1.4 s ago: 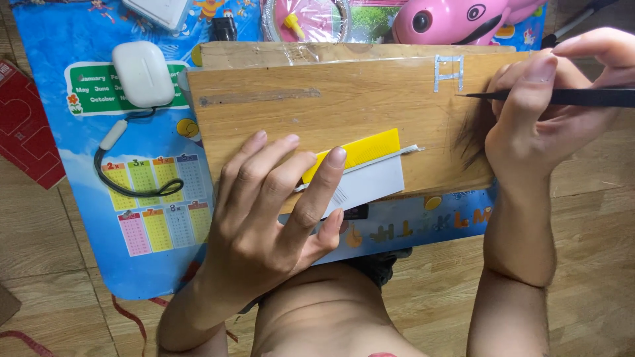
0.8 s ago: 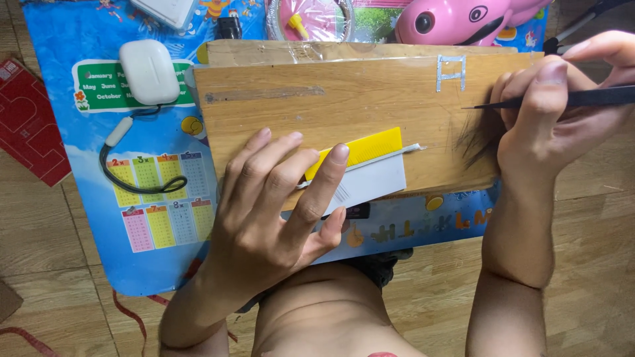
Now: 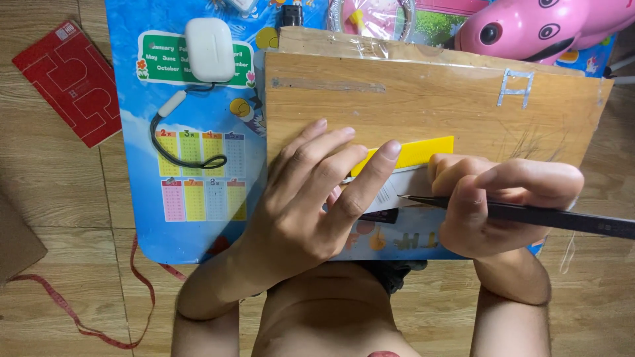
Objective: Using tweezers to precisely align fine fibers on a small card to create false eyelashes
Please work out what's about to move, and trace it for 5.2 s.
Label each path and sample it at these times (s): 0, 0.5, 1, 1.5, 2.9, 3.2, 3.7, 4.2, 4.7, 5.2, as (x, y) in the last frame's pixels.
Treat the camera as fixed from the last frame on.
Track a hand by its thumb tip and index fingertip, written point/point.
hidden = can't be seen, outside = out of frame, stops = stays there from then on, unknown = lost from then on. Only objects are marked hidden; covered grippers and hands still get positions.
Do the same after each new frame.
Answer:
black tweezers: (526, 214) (521, 217) (516, 215) (514, 218) (505, 220) (506, 219) (509, 222) (510, 225) (492, 222) (494, 221)
left hand: (362, 186)/(391, 151) (370, 179)/(393, 150) (369, 173)/(379, 164) (370, 171)/(375, 163) (372, 172)/(378, 162) (372, 170)/(378, 165) stops
right hand: (472, 180)/(506, 186) (455, 176)/(478, 205) (448, 178)/(469, 202) (448, 182)/(470, 202) (436, 186)/(450, 199) (437, 186)/(451, 203) (441, 181)/(459, 203) (447, 185)/(459, 199) (426, 185)/(439, 189) (429, 185)/(441, 188)

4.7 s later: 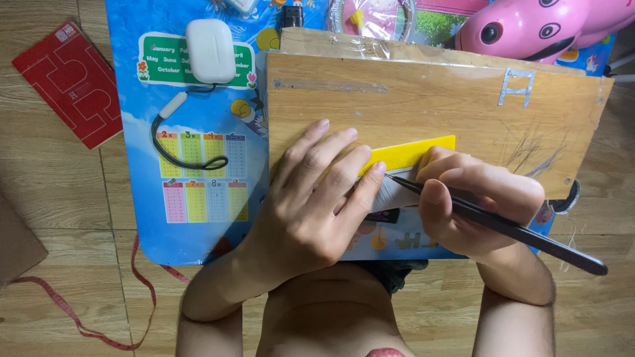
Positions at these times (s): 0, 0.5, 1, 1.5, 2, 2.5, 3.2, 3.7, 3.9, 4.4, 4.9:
black tweezers: (494, 221) (496, 221) (496, 222) (502, 229) (502, 235) (504, 236) (505, 238) (493, 259) (487, 283) (424, 278) (424, 279)
left hand: (374, 176)/(378, 167) (371, 174)/(379, 168) (374, 175)/(379, 167) (372, 176)/(380, 167) (371, 177)/(381, 167) (375, 173)/(381, 165) (381, 173)/(383, 170) (386, 173)/(381, 170) (389, 175)/(381, 168) (384, 176)/(381, 168) (384, 177)/(377, 170)
right hand: (428, 185)/(441, 189) (431, 185)/(443, 188) (430, 186)/(444, 186) (437, 194)/(453, 187) (437, 196)/(448, 201) (440, 194)/(451, 193) (440, 198)/(454, 204) (435, 214)/(456, 224) (468, 266)/(486, 259) (425, 240)/(419, 239) (426, 242)/(418, 245)

